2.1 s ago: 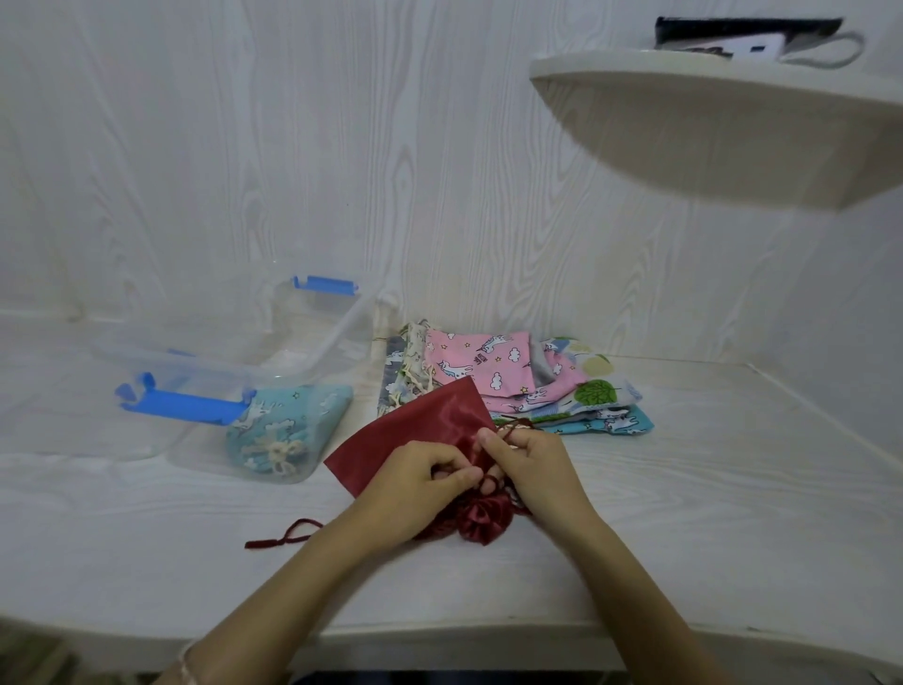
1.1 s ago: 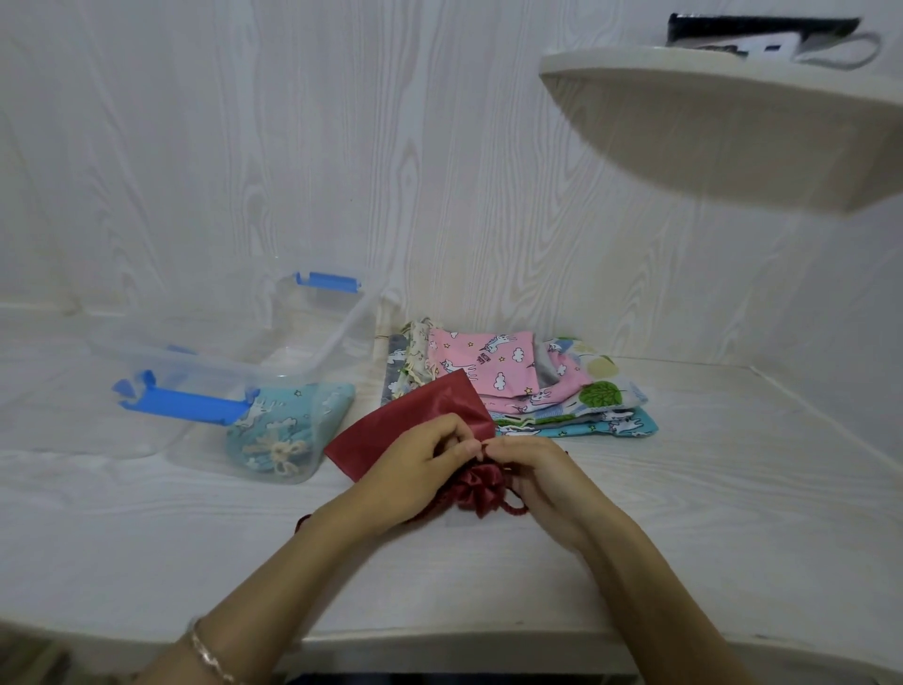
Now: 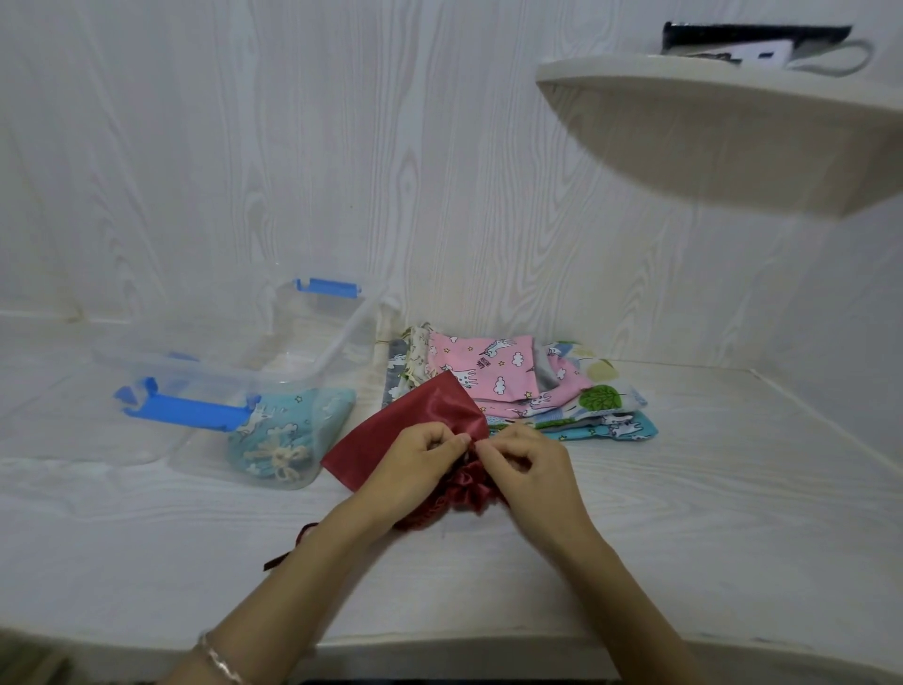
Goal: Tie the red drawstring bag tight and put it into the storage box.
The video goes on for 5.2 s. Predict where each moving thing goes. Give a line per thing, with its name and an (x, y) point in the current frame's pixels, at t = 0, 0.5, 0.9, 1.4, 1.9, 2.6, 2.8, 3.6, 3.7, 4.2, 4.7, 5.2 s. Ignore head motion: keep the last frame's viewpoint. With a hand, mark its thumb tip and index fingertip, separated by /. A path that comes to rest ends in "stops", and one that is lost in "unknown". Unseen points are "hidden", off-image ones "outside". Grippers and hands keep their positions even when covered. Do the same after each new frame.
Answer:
red satin drawstring bag: (423, 427) (451, 434) (450, 432) (463, 431) (466, 435) (464, 432) (454, 427) (459, 434) (460, 435) (456, 438) (445, 435) (442, 436)
left hand: (470, 434)/(452, 462) (464, 456)/(457, 468) (487, 487)/(480, 475) (452, 465)/(447, 465) (439, 465)/(455, 460) (455, 443)/(467, 433) (497, 452)/(483, 447) (449, 430)/(459, 433) (449, 444)/(456, 434) (472, 453)/(470, 415) (464, 452)/(451, 454) (456, 458)/(446, 482)
right hand: (475, 448)/(468, 457) (518, 436)/(532, 462) (507, 435)/(511, 464) (512, 457)/(532, 504) (530, 492)/(523, 461) (509, 448)/(509, 446) (471, 427)/(472, 413) (465, 448)/(459, 458) (469, 449)/(463, 460) (464, 469)/(456, 472) (459, 465)/(455, 434) (451, 460)/(445, 454)

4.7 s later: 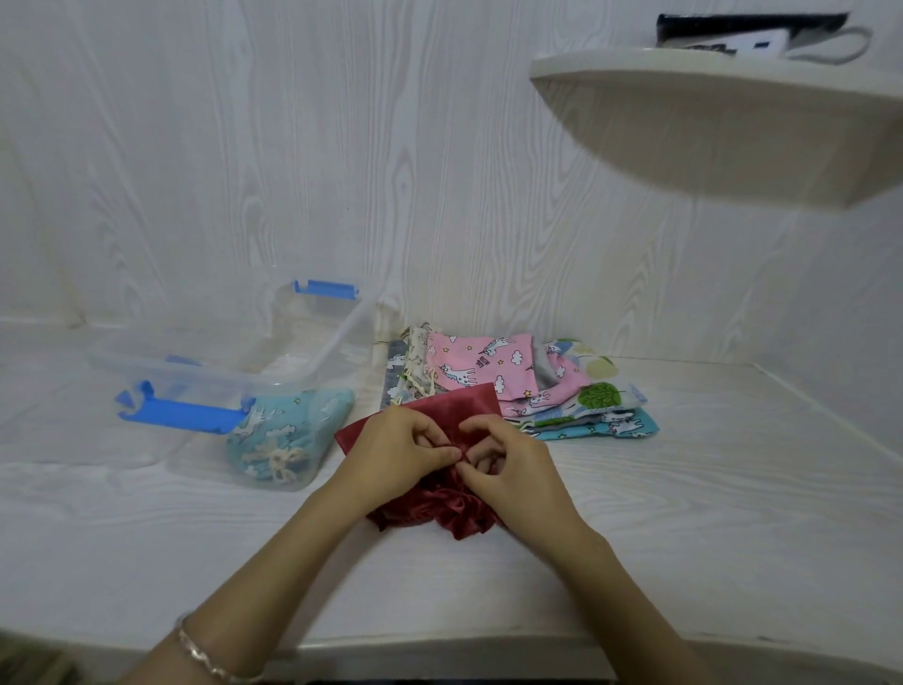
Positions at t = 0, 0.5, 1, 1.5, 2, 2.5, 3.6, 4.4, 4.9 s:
red satin drawstring bag: (443, 435) (440, 435) (447, 442) (434, 431) (430, 434) (456, 437) (480, 424) (307, 272) (271, 417)
left hand: (462, 452)/(449, 453) (454, 458)/(444, 482) (462, 447)/(461, 456) (464, 437)/(447, 462) (469, 432)/(463, 457) (470, 465)/(451, 478) (436, 395)/(449, 497) (283, 234)/(311, 281) (248, 347)/(245, 356)
right hand: (457, 464)/(453, 434) (449, 459)/(443, 454) (457, 450)/(459, 463) (467, 444)/(485, 427) (462, 437)/(458, 431) (525, 419)/(522, 437) (475, 393)/(491, 413) (280, 239)/(299, 258) (238, 351)/(265, 362)

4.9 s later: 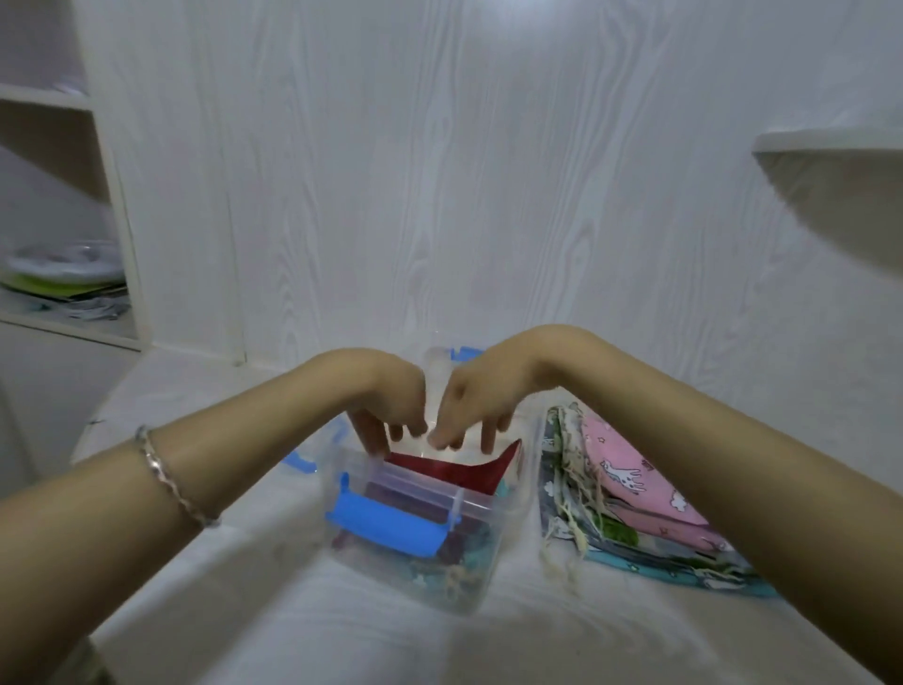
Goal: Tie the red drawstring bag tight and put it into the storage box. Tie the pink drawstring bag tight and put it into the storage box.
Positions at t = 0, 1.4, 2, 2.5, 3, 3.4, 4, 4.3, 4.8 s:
pink unicorn-print drawstring bag: (631, 470) (631, 470) (664, 460) (659, 519) (671, 525) (663, 522) (669, 521) (657, 549) (665, 555)
left hand: (422, 428)/(412, 433) (629, 494)/(620, 482) (611, 501)/(602, 507) (615, 479)/(625, 511) (622, 471)/(668, 503) (584, 456)/(616, 477) (584, 455)/(608, 496) (683, 483)/(712, 531) (674, 490)/(700, 501)
right hand: (425, 440)/(440, 447) (679, 444)/(638, 436) (627, 459)/(609, 456) (730, 587)/(700, 565) (747, 572)/(747, 588) (749, 546)/(750, 579) (786, 478)/(790, 494) (673, 536)/(651, 533) (685, 523)/(683, 566)

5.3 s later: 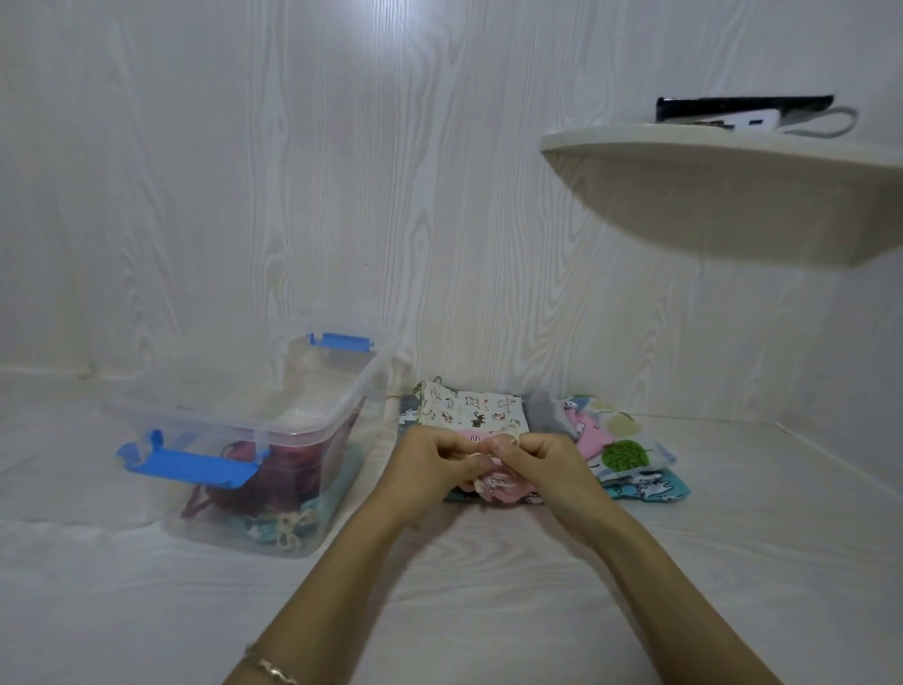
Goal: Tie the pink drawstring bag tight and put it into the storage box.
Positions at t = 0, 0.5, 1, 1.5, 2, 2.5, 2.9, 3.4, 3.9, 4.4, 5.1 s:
left hand: (492, 464)/(492, 458) (505, 471)/(499, 476) (477, 423)/(471, 443) (499, 453)/(485, 446) (481, 444)/(459, 482) (501, 460)/(497, 479) (494, 452)/(492, 461) (492, 447)/(494, 466) (478, 454)/(484, 468) (498, 464)/(497, 469) (479, 443)/(494, 456)
right hand: (491, 440)/(477, 456) (497, 438)/(481, 447) (500, 425)/(512, 474) (506, 423)/(473, 438) (492, 472)/(513, 455) (502, 459)/(486, 463) (496, 454)/(506, 437) (504, 457)/(497, 449) (486, 464)/(480, 452) (512, 445)/(486, 450) (491, 457)/(496, 457)

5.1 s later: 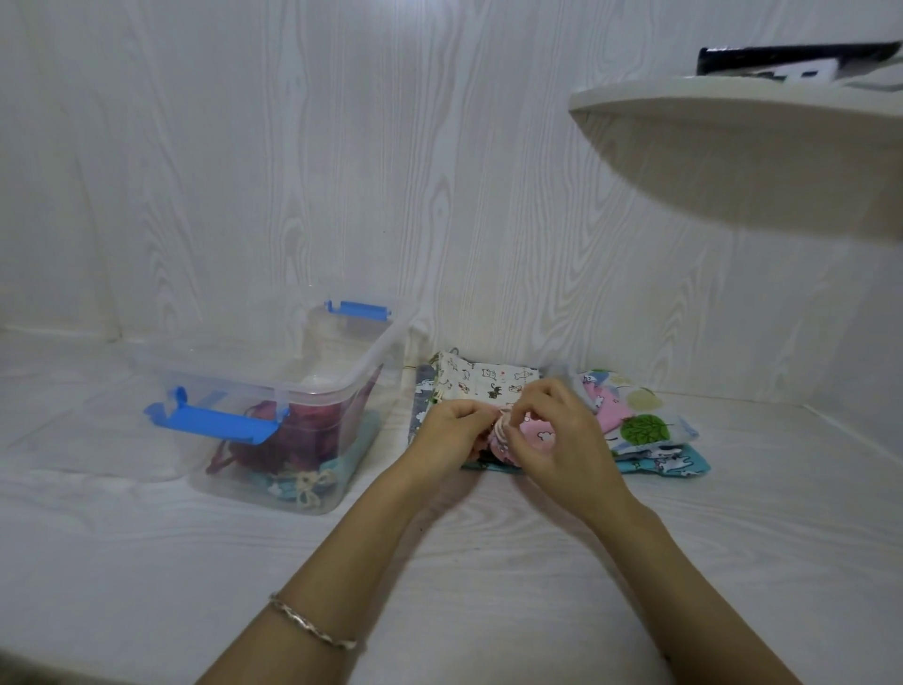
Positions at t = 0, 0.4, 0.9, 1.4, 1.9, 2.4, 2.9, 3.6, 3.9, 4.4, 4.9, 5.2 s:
pink unicorn-print drawstring bag: (526, 438) (525, 441) (530, 438) (528, 431) (509, 451) (521, 447) (525, 447) (520, 453) (523, 452) (512, 454) stops
left hand: (496, 411)/(511, 424) (501, 411)/(510, 420) (475, 413)/(483, 427) (488, 411)/(489, 420) (492, 399)/(526, 389) (519, 420)/(519, 405) (523, 437)/(517, 436) (512, 419)/(527, 429) (517, 436)/(523, 435) (492, 413)/(502, 429) (505, 424)/(503, 438) (506, 421)/(497, 434)
right hand: (508, 425)/(513, 425) (534, 391)/(528, 412) (586, 388)/(604, 409) (594, 366)/(582, 377) (506, 447)/(487, 446) (521, 406)/(502, 417) (519, 406)/(503, 414) (514, 411)/(506, 429) (516, 409)/(509, 414) (510, 413)/(509, 432) (514, 432)/(513, 419) (507, 428)/(496, 421)

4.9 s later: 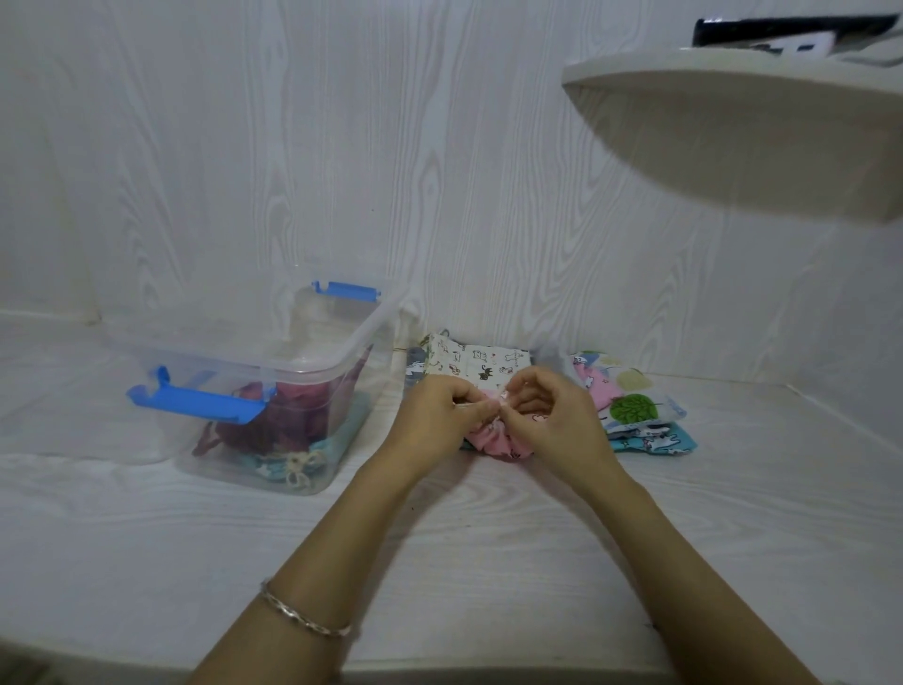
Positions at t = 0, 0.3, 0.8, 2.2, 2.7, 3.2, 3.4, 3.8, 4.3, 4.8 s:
pink unicorn-print drawstring bag: (499, 431) (500, 432) (509, 423) (513, 421) (513, 434) (517, 433) (518, 432) (512, 441) (502, 445) (503, 445)
left hand: (496, 403)/(494, 417) (497, 400)/(488, 413) (498, 393)/(498, 403) (474, 387)/(482, 397) (490, 405)/(496, 404) (498, 404)/(502, 407) (494, 392)/(502, 391) (509, 409)/(527, 389) (494, 420)/(480, 410) (491, 422)/(495, 414)
right hand: (504, 412)/(504, 399) (498, 408)/(487, 401) (510, 393)/(522, 384) (526, 376)/(532, 413) (500, 404)/(495, 418) (512, 397)/(513, 396) (510, 398)/(526, 392) (507, 428)/(507, 415) (502, 431)/(496, 423) (499, 421)/(495, 431)

